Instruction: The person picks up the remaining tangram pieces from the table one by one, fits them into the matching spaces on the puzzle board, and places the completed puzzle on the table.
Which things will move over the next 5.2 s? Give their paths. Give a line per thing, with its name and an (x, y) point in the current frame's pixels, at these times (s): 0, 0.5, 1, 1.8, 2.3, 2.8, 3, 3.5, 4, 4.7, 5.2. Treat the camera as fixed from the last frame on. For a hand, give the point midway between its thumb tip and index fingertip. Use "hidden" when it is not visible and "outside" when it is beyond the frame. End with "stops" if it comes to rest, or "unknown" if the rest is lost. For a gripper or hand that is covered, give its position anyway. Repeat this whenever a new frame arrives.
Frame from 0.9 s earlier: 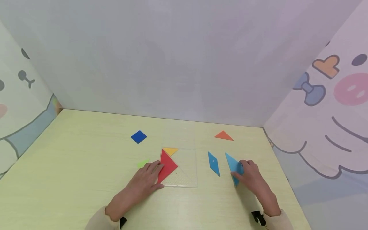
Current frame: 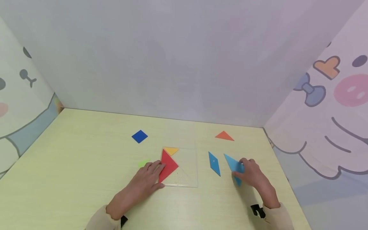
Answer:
large light blue triangle: (235, 168) (235, 168) (235, 168) (235, 167) (233, 165) (227, 165) (224, 165) (216, 165) (206, 166) (196, 169) (190, 171)
right hand: (239, 171) (239, 170) (238, 169) (236, 170) (234, 169) (229, 168) (226, 169) (218, 170) (209, 170) (198, 173) (191, 176)

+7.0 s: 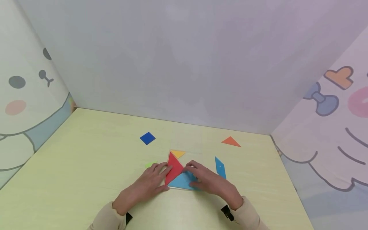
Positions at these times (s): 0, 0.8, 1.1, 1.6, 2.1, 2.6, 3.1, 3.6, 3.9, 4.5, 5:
right hand: (185, 182) (183, 182) (183, 182) (184, 184) (183, 185) (186, 183) (194, 178) (202, 177) (209, 175) (222, 168) (223, 168)

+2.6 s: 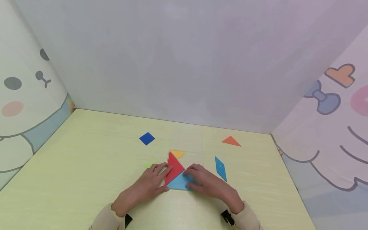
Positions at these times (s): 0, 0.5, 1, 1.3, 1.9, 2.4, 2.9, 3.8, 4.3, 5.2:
right hand: (186, 184) (194, 178) (202, 177) (208, 175) (222, 168) (223, 168) (221, 170) (222, 171) (221, 171) (223, 167)

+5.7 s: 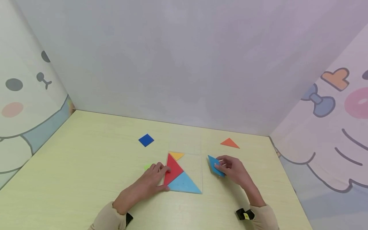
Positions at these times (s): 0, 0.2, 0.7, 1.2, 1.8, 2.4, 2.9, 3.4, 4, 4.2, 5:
blue parallelogram: (216, 166) (214, 165) (209, 166) (205, 169) (202, 174) (199, 177) stops
right hand: (217, 165) (215, 165) (210, 165) (205, 168) (203, 173) (201, 178) stops

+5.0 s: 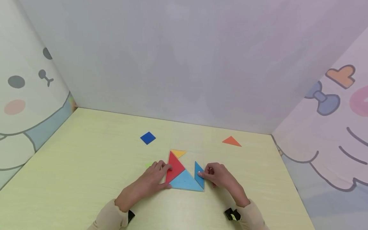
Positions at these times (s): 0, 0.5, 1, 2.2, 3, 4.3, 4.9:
left hand: (170, 181) (167, 178) (164, 173) (154, 154) (150, 146) (146, 138) (148, 136)

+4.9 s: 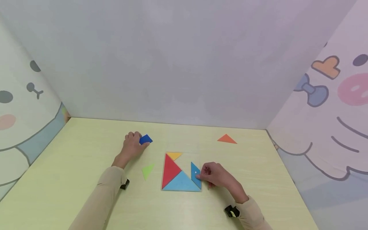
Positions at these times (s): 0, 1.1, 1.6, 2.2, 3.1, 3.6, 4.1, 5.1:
dark blue square: (145, 140) (145, 140) (145, 143) (147, 145) (154, 145) (160, 148) (167, 150) (177, 153)
left hand: (143, 141) (144, 140) (142, 140) (144, 142) (151, 141) (158, 144) (165, 146) (177, 150)

